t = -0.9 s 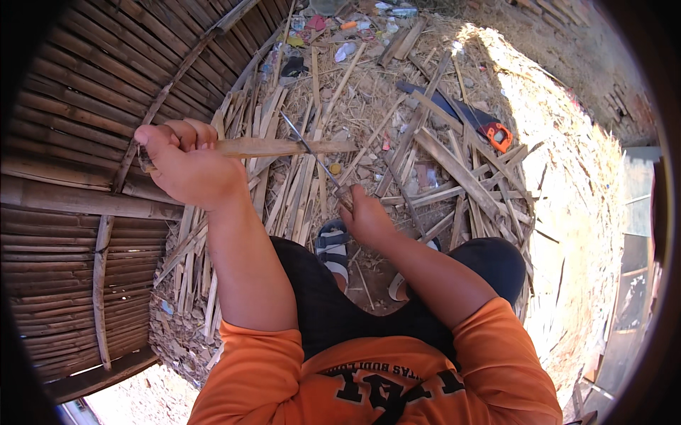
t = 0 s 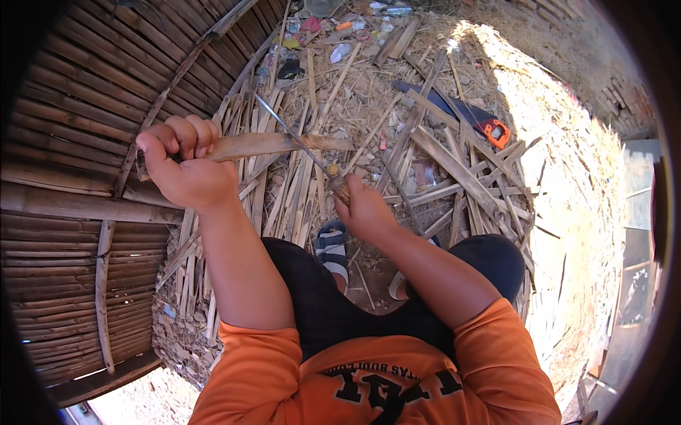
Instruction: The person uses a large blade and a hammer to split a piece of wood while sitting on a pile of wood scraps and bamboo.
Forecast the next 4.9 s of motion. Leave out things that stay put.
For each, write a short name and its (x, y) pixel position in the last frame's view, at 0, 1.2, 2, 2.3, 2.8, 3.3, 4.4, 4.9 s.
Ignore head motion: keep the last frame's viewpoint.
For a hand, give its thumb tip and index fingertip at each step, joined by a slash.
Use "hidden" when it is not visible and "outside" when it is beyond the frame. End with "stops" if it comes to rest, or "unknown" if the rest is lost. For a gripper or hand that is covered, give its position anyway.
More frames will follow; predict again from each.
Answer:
long split bamboo strip: (253, 145) (255, 143) (253, 145) (257, 143) (259, 143) (257, 144) (227, 156) (227, 159)
machete with wooden handle: (306, 151) (320, 156) (338, 134) (326, 155) (327, 155) (324, 124) (335, 117) (317, 141)
left hand: (136, 140)/(168, 150) (150, 134)/(182, 148) (155, 136)/(184, 144) (162, 127)/(189, 141) (171, 130)/(196, 140) (177, 128)/(201, 140) (122, 135)/(145, 152) (120, 146)/(139, 158)
right hand: (339, 198)/(351, 184) (344, 199)/(356, 185) (349, 187)/(361, 174) (350, 199)/(362, 186) (353, 198)/(364, 180) (351, 191)/(364, 174) (347, 186)/(359, 174) (339, 200)/(352, 189)

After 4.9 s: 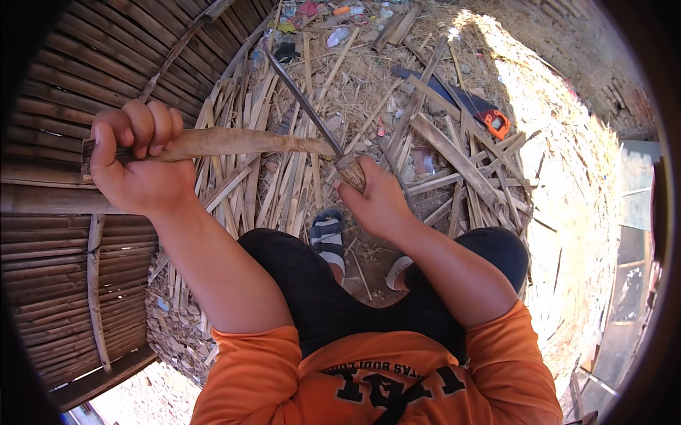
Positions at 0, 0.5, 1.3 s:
long split bamboo strip: (221, 141) (223, 140) (238, 128)
machete with wooden handle: (318, 124) (329, 152) (333, 149)
left hand: (100, 130)/(122, 142) (96, 137)/(121, 146) (129, 113)/(149, 126)
right hand: (341, 187)/(354, 176) (347, 196)/(359, 191) (353, 193)/(364, 183)

